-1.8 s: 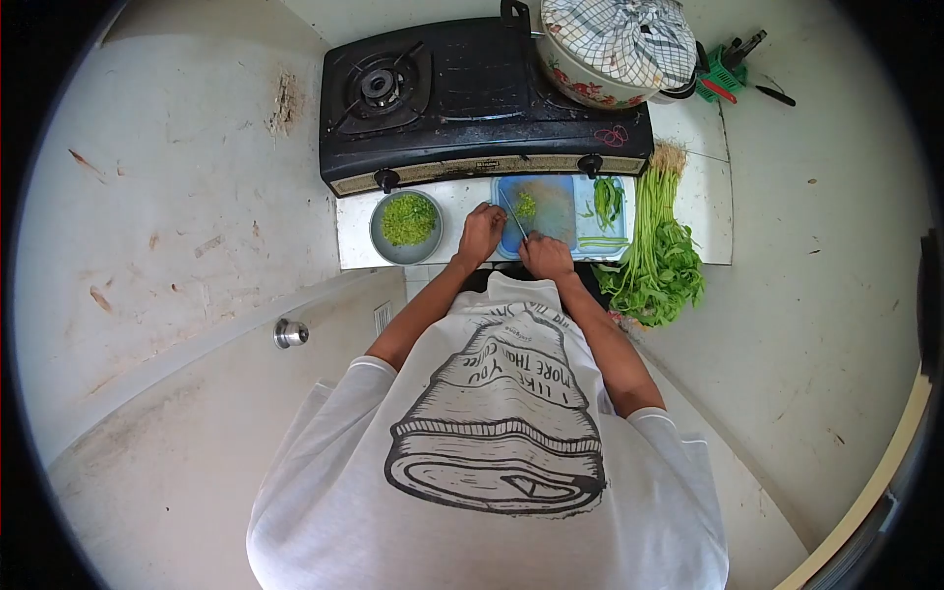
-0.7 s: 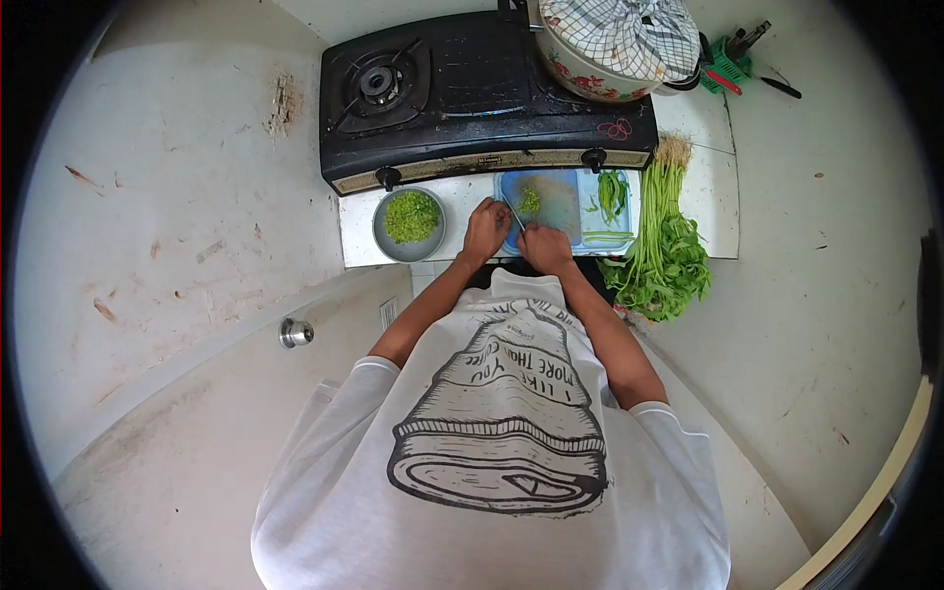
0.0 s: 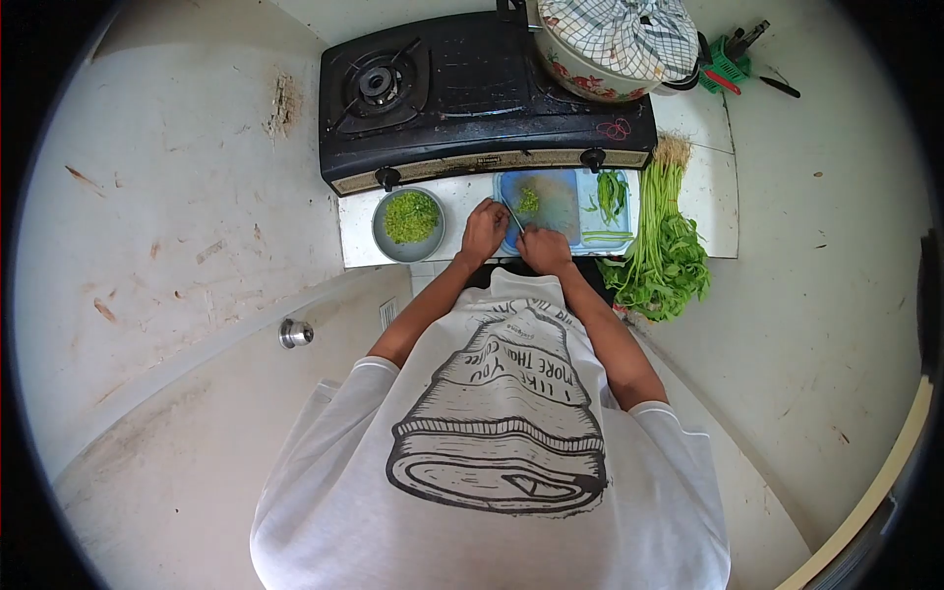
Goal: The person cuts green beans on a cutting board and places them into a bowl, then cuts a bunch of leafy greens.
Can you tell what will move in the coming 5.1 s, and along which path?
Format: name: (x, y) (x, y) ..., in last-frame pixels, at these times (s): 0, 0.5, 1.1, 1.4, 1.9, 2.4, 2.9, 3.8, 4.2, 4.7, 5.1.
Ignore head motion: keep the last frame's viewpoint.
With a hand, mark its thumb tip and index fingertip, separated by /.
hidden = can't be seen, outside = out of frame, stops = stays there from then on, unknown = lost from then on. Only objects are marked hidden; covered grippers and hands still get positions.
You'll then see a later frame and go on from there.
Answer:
red-handled kitchen knife: (518, 221) (518, 223) (520, 222) (519, 223) (517, 224) (518, 225) (518, 226) (530, 219) (532, 212) (550, 225) (558, 227)
left hand: (504, 218)/(505, 215) (502, 217)/(503, 217) (504, 218)/(506, 215) (503, 218)/(505, 214) (505, 221)/(505, 215) (507, 220)/(506, 216) (504, 219)/(504, 216) (500, 230)/(505, 215) (522, 233)/(541, 214) (515, 219)/(540, 199) (507, 218)/(520, 190)
right hand: (518, 237)/(532, 239) (520, 240)/(533, 243) (521, 239)/(534, 241) (519, 240)/(532, 243) (519, 239)/(532, 243) (520, 239)/(532, 241) (519, 241)/(532, 244) (530, 232)/(544, 232) (539, 233)/(554, 227) (563, 246)/(574, 237) (578, 240)/(588, 235)

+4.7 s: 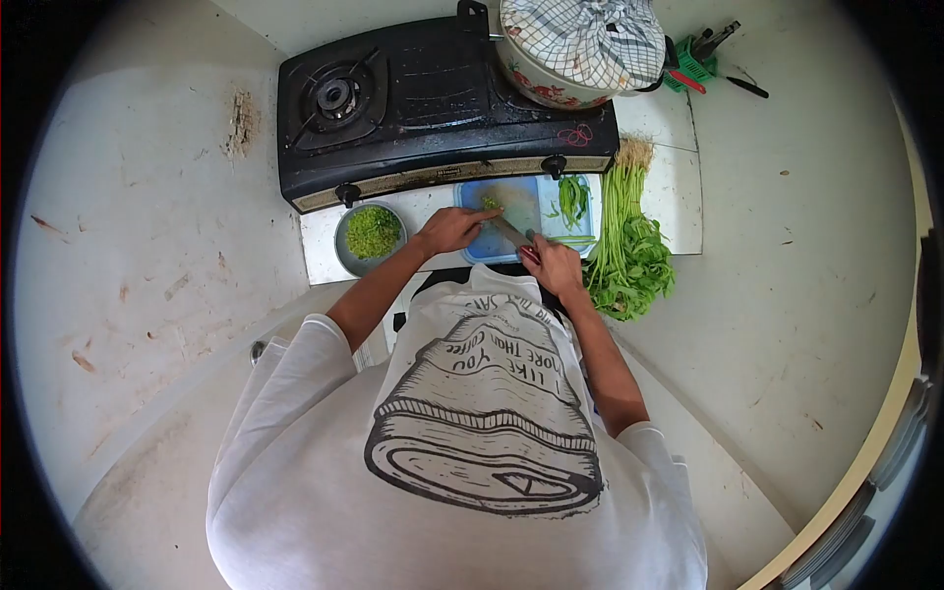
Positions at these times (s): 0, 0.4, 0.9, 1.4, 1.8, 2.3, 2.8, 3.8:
red-handled kitchen knife: (512, 235) (520, 236) (509, 210) (512, 210) (513, 215) (583, 239) (631, 287) (569, 266)
bundle of trimmed green stems: (572, 239) (572, 239) (572, 239) (572, 239) (572, 239) (572, 239) (586, 242) (483, 232)
left hand: (476, 230)/(501, 209) (469, 229)/(481, 201) (461, 231)/(463, 206) (474, 231)/(478, 205) (480, 232)/(482, 202) (507, 232)/(509, 213) (579, 246)/(585, 235) (484, 242)/(485, 229)
right hand: (526, 256)/(536, 246) (541, 249)/(551, 242) (524, 217)/(531, 207) (526, 221)/(532, 208) (533, 229)/(537, 215) (596, 262)/(605, 255) (629, 306)/(637, 302) (578, 285)/(584, 279)

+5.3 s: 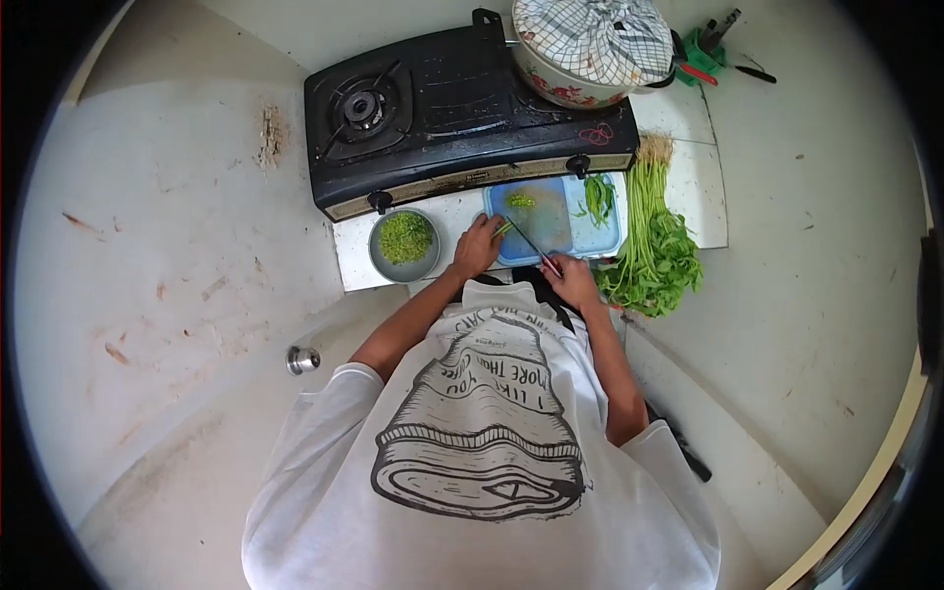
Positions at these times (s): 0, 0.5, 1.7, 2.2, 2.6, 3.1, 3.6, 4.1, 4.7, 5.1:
right hand: (544, 269)/(551, 267) (552, 260)/(559, 255) (554, 257)/(561, 251) (550, 258)/(558, 252) (550, 258)/(559, 252) (535, 248)/(546, 248) stops

